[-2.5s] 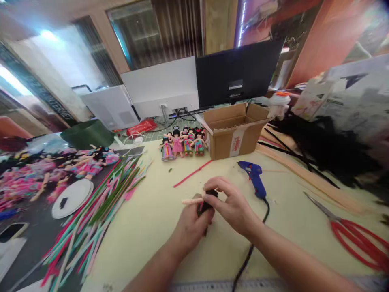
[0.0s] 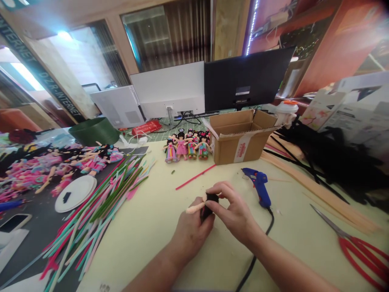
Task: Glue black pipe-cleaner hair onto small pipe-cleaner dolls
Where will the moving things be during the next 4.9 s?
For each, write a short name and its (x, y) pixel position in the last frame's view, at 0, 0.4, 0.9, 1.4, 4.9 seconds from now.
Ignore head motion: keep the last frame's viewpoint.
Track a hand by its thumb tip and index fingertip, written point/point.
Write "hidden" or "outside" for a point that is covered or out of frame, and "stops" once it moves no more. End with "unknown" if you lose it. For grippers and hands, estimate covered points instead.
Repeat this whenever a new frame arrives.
pipe-cleaner doll with green striped skirt: (207, 210) (201, 212) (195, 207) (185, 196) (178, 222)
left hand: (212, 211)/(212, 214) (205, 201)/(206, 205) (193, 192)/(206, 203) (195, 199)/(192, 195) (195, 233)/(185, 224)
right hand: (209, 201)/(207, 196) (218, 186)/(211, 184) (219, 190)/(211, 189) (291, 213)/(278, 210) (245, 237)/(232, 229)

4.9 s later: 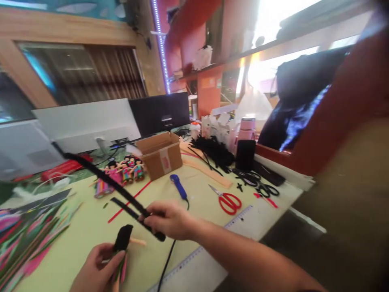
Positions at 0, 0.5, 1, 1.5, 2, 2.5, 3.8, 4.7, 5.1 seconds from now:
long black pipe cleaner: (115, 185) (118, 192) (114, 182) (126, 196) (137, 202) (107, 193) (154, 270) (141, 257) (134, 269)
right hand: (145, 222)/(139, 221) (148, 228)/(145, 224) (134, 217)/(126, 218) (126, 201)/(121, 207) (128, 202)/(126, 204) (114, 185)/(117, 181) (128, 233)/(137, 237) (145, 209)/(140, 213) (143, 219)/(137, 220)

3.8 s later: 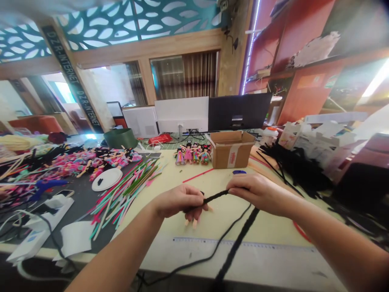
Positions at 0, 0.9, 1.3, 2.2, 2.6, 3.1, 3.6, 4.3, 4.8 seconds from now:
long black pipe cleaner: (249, 221) (207, 218) (202, 222) (192, 216) (191, 216) (191, 215) (191, 216) (190, 216) (193, 219)
left hand: (206, 200)/(206, 209) (196, 190)/(196, 191) (196, 190)/(197, 191) (195, 193)/(199, 193) (196, 193)/(200, 193) (198, 194)/(200, 194) (198, 194)/(200, 194) (197, 195)/(200, 195) (196, 193)/(199, 189)
right hand: (229, 190)/(229, 197) (213, 188)/(208, 188) (211, 193)/(205, 192) (206, 201)/(200, 194) (206, 203)/(198, 195) (205, 204)/(198, 194) (205, 204)/(198, 194) (204, 207)/(198, 195) (205, 205)/(201, 193)

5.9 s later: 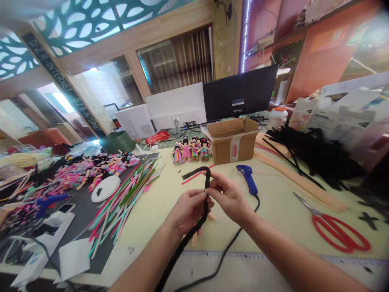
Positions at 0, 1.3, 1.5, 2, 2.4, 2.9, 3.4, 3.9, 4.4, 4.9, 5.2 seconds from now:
long black pipe cleaner: (196, 227) (232, 214) (215, 228) (167, 172) (207, 170) (227, 178) (246, 200) (241, 190) (233, 184) (223, 237) (230, 240)
red-handled scissors: (325, 222) (340, 217) (299, 209) (228, 198) (220, 196) (218, 199) (220, 202) (222, 203) (222, 205) (220, 203) (219, 204)
left hand: (207, 193)/(209, 195) (194, 179)/(192, 180) (203, 179)/(200, 182) (205, 180)/(200, 182) (207, 179)/(203, 182) (209, 181)/(205, 184) (208, 183)/(204, 188) (207, 187)/(203, 189) stops
right hand: (207, 189)/(202, 174) (335, 217)/(333, 223) (297, 215)/(288, 210) (224, 213)/(232, 201) (215, 202)/(225, 197) (213, 202)/(221, 197) (217, 200)/(223, 203) (219, 200)/(225, 204) (220, 202)/(225, 204) (214, 205)/(222, 204) (215, 203)/(221, 205)

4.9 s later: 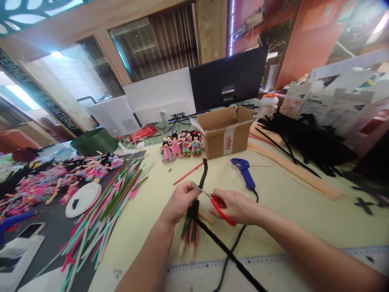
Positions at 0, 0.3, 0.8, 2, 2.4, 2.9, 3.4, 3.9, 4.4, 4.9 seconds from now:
long black pipe cleaner: (225, 249) (233, 252) (234, 252) (216, 254) (214, 255) (211, 254) (212, 255) (213, 255) (212, 254) (220, 241)
red-handled scissors: (217, 204) (216, 204) (215, 204) (215, 205) (214, 206) (215, 206) (214, 206) (214, 207) (214, 205) (224, 194)
left hand: (203, 188)/(198, 193) (202, 187)/(195, 192) (202, 188)/(196, 193) (202, 188)/(194, 193) (202, 187)/(195, 193) (202, 187)/(196, 193) (202, 187)/(196, 193) (203, 188)/(196, 193) (203, 187)/(195, 193) (186, 178)/(184, 180)
right hand: (212, 209)/(221, 206) (213, 205)/(220, 207) (212, 208)/(218, 208) (210, 208)/(220, 209) (211, 209)/(220, 208) (211, 206)/(221, 208) (210, 208)/(220, 208) (209, 208)/(219, 210) (208, 206)/(216, 211) (226, 197)/(230, 198)

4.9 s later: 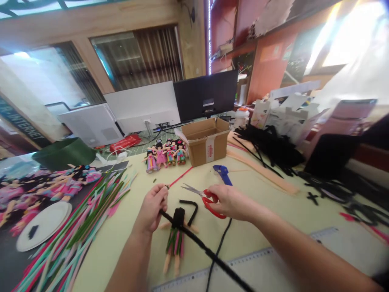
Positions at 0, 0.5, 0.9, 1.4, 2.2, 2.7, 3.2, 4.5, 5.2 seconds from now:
pipe-cleaner doll with green striped skirt: (176, 236) (176, 236) (176, 236) (176, 236) (176, 236) (176, 236) (175, 235) (173, 198) (168, 196)
long black pipe cleaner: (204, 247) (221, 202) (259, 221) (263, 152) hidden hidden hidden hidden hidden
short bent black pipe-cleaner piece: (196, 205) (196, 205) (196, 205) (196, 205) (187, 205) (180, 190) (189, 186) (197, 193) (197, 193)
red-handled scissors: (208, 200) (264, 211) (258, 203) stops
blue hot glue gun: (223, 174) (223, 174) (223, 174) (223, 174) (223, 174) (223, 174) (223, 174) (223, 174) (216, 166)
left hand: (170, 187)/(168, 189) (177, 186)/(174, 190) (228, 201)/(223, 207) (167, 188)/(169, 191) (181, 198)/(185, 195) (174, 192)/(177, 198) (178, 224)/(168, 236) (177, 195)/(180, 193) (176, 195)/(176, 189)
right hand: (208, 203)/(213, 203) (269, 211)/(270, 215) (243, 217)/(231, 211) (279, 158)/(274, 159) (196, 202)/(195, 203) (184, 192)/(186, 197) (192, 190)/(191, 190) (220, 163)/(222, 156) (209, 173)/(208, 172)

